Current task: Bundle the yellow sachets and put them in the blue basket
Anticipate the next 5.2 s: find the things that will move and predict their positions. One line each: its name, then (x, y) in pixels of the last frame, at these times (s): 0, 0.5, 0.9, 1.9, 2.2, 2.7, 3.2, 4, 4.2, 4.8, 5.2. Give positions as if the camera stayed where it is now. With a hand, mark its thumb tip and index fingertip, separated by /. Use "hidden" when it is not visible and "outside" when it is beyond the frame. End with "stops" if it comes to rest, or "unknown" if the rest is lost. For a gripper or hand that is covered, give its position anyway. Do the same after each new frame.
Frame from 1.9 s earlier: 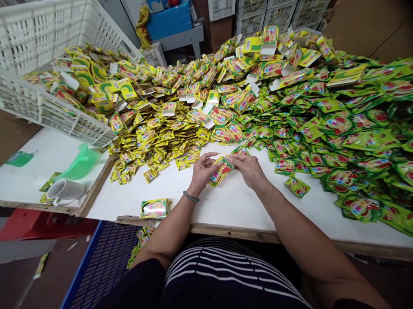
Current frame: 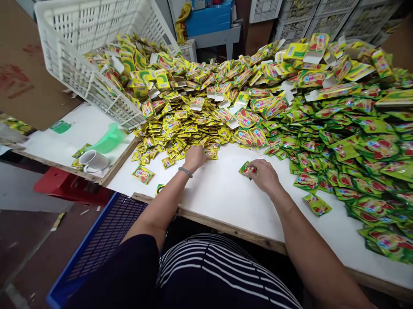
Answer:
small yellow-green printed box: hidden hidden hidden hidden hidden (259, 116) (259, 160) (245, 167) (245, 167) (243, 169) (244, 161)
yellow sachet: (210, 154) (231, 161) (239, 160) (255, 154) (260, 154) (261, 154) (262, 155) hidden hidden hidden hidden
green sachet: (248, 170) (250, 166) (252, 162) (270, 151) (277, 151) (275, 151) (273, 152) (256, 155) (256, 154) hidden hidden
left hand: (210, 158)/(204, 156) (232, 162)/(226, 157) (241, 162)/(235, 157) (258, 150)/(244, 149) (266, 149)/(255, 143) (248, 147)/(258, 133) (250, 160)/(240, 156) (249, 169)/(246, 163) (248, 168)/(246, 162) (248, 167)/(243, 160) (244, 156)/(236, 144)

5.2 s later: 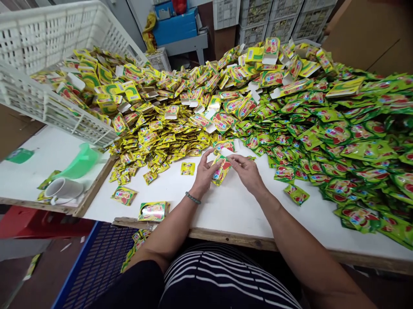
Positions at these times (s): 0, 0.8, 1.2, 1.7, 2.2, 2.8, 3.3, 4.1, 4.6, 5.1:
small yellow-green printed box: (221, 171) (219, 175) (221, 176) (216, 177) (205, 196) (149, 207) stops
yellow sachet: (188, 169) (188, 169) (188, 169) (188, 169) (188, 169) (188, 169) (221, 170) (223, 165) (228, 169) (233, 168)
green sachet: (250, 158) (250, 158) (250, 158) (250, 158) (243, 161) (236, 164) (236, 164) (234, 169) (238, 168) (240, 164)
left hand: (224, 162)/(216, 150) (223, 165)/(215, 158) (226, 169)/(219, 161) (222, 166)/(218, 160) (221, 194)/(220, 189) (177, 173)/(173, 170) (224, 168)/(216, 167) (232, 169)/(220, 161) (230, 164)/(227, 164) (238, 161)/(232, 161)
right hand: (230, 159)/(226, 158) (227, 162)/(223, 164) (227, 165)/(224, 164) (227, 168)/(221, 167) (240, 158)/(237, 158) (235, 166)/(237, 167) (235, 161)/(234, 159) (229, 163)/(230, 163) (233, 163)/(233, 161) (234, 162)/(234, 160)

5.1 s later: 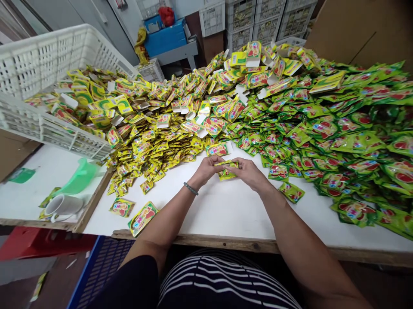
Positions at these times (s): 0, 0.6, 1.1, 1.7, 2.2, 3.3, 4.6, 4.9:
small yellow-green printed box: (122, 207) (122, 207) (122, 207) (122, 207) (122, 207) (122, 207) (122, 207) (134, 215)
small yellow-green printed box: (154, 222) (154, 222) (154, 222) (154, 222) (154, 222) (154, 222) (154, 222) (159, 232)
small yellow-green printed box: (143, 218) (143, 218) (143, 218) (143, 218) (143, 218) (143, 218) (143, 218) (147, 228)
small yellow-green printed box: (217, 149) (219, 154) (218, 170) (221, 180) (217, 175) (218, 179) (110, 223) (121, 231)
yellow sachet: (226, 172) (237, 160) (235, 166) (228, 168) hidden hidden hidden hidden
green sachet: (230, 168) (244, 157) (241, 162) (233, 165) hidden hidden hidden hidden
left hand: (230, 165)/(225, 165) (221, 162)/(215, 150) (222, 169)/(213, 166) (227, 176)/(222, 171) (223, 169)/(218, 164) (221, 168)/(213, 160) (120, 209)/(118, 197) (131, 224)/(133, 203)
right hand: (226, 166)/(227, 164) (238, 155)/(242, 153) (234, 158)/(237, 158) (228, 168)/(228, 164) (224, 163)/(224, 156) (221, 165)/(223, 166) (206, 190)/(207, 176) (161, 235)/(145, 220)

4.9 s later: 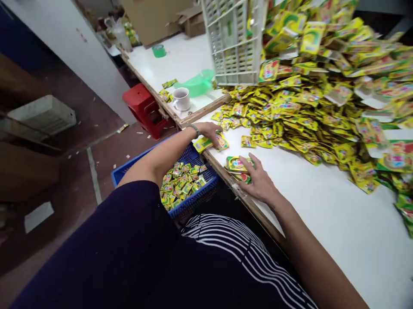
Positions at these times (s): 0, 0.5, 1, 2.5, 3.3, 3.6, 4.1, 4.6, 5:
small yellow-green printed box: (243, 176) (231, 160) hidden hidden hidden hidden hidden hidden hidden
small yellow-green printed box: (237, 164) (235, 153) hidden hidden hidden hidden hidden hidden hidden
small yellow-green printed box: (203, 143) (198, 148) (151, 155) hidden hidden hidden hidden hidden hidden
small yellow-green printed box: hidden hidden hidden hidden hidden (398, 116) (345, 163) (334, 160) (358, 202)
yellow sachet: hidden hidden hidden (330, 188) (293, 176) (293, 176) (293, 176) (293, 176) hidden
green sachet: hidden hidden hidden (370, 203) (395, 205) (392, 204) (400, 206) (396, 203) (381, 204)
left hand: (217, 147)/(223, 132) (214, 142)/(214, 135) (170, 126)/(164, 128) (348, 191)/(328, 183) (393, 160)/(408, 149) (372, 128)/(405, 109) (339, 168)/(341, 160) (329, 170)/(326, 161) (376, 207)/(351, 193)
right hand: (239, 179)/(238, 157) (229, 163)/(239, 146) (184, 165)/(190, 141) (374, 198)/(376, 206) (397, 198)/(383, 197) (400, 198)/(380, 196) (402, 202)/(397, 201) (399, 199)/(388, 197) (377, 199)/(370, 196)

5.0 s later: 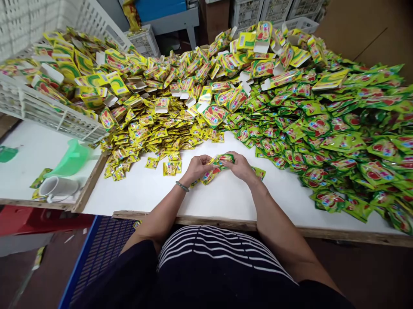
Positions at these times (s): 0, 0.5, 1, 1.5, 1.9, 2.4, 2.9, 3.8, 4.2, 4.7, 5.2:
small yellow-green printed box: (210, 174) (209, 176) (208, 177) (202, 172) (203, 175) (207, 176) (202, 178) (132, 198) stops
green sachet: (225, 160) (220, 160) (215, 164) hidden hidden hidden hidden hidden hidden hidden hidden
yellow sachet: hidden hidden hidden hidden hidden hidden hidden (192, 182) (200, 180) (199, 170) (210, 165)
green sachet: (259, 173) (259, 173) (259, 173) (259, 173) (259, 173) (259, 173) (259, 173) (229, 175) (217, 176) (216, 172) (217, 164)
left hand: (220, 167)/(214, 164) (219, 174)/(218, 164) (218, 174)/(215, 171) (210, 163)/(202, 154) (210, 166)/(203, 159) (213, 168)/(208, 159) (208, 167)/(210, 162) (172, 182)/(168, 178) (201, 173)/(200, 165) (200, 165)/(194, 169) (216, 162)/(207, 161)
right hand: (220, 160)/(221, 158) (216, 161)/(218, 162) (214, 162)/(214, 168) (212, 162)/(210, 161) (213, 163)/(212, 158) (214, 163)/(214, 161) (217, 168)/(213, 168) unknown

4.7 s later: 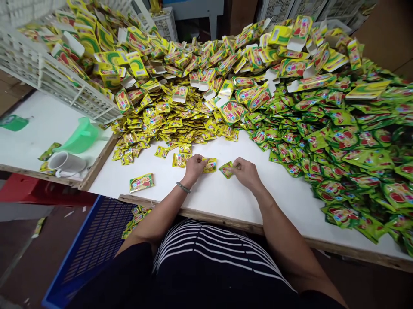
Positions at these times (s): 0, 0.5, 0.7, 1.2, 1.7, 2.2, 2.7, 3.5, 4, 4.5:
small yellow-green printed box: (232, 112) (232, 112) (232, 112) (231, 110) (223, 160) (223, 165) (221, 168) stops
yellow sachet: (209, 165) (223, 161) (229, 157) (237, 154) (246, 146) (232, 156) hidden hidden hidden hidden
green sachet: (227, 169) (230, 160) (236, 157) (242, 152) (252, 145) (237, 156) hidden hidden hidden hidden
left hand: (211, 159)/(204, 163) (231, 158)/(220, 157) (236, 154)/(227, 150) (237, 114)/(224, 110) (226, 158)/(222, 154) (227, 167)/(226, 160) (226, 165)/(224, 163) (226, 164)/(221, 160) (223, 163)/(220, 156) (224, 163)/(218, 157)
right hand: (224, 167)/(232, 168) (228, 159)/(229, 156) (231, 157)/(232, 154) (236, 151)/(237, 152) (246, 148)/(245, 144) (231, 158)/(235, 154) (231, 157)/(231, 159) (224, 162)/(223, 157) (224, 163)/(224, 160) (226, 161)/(226, 161)

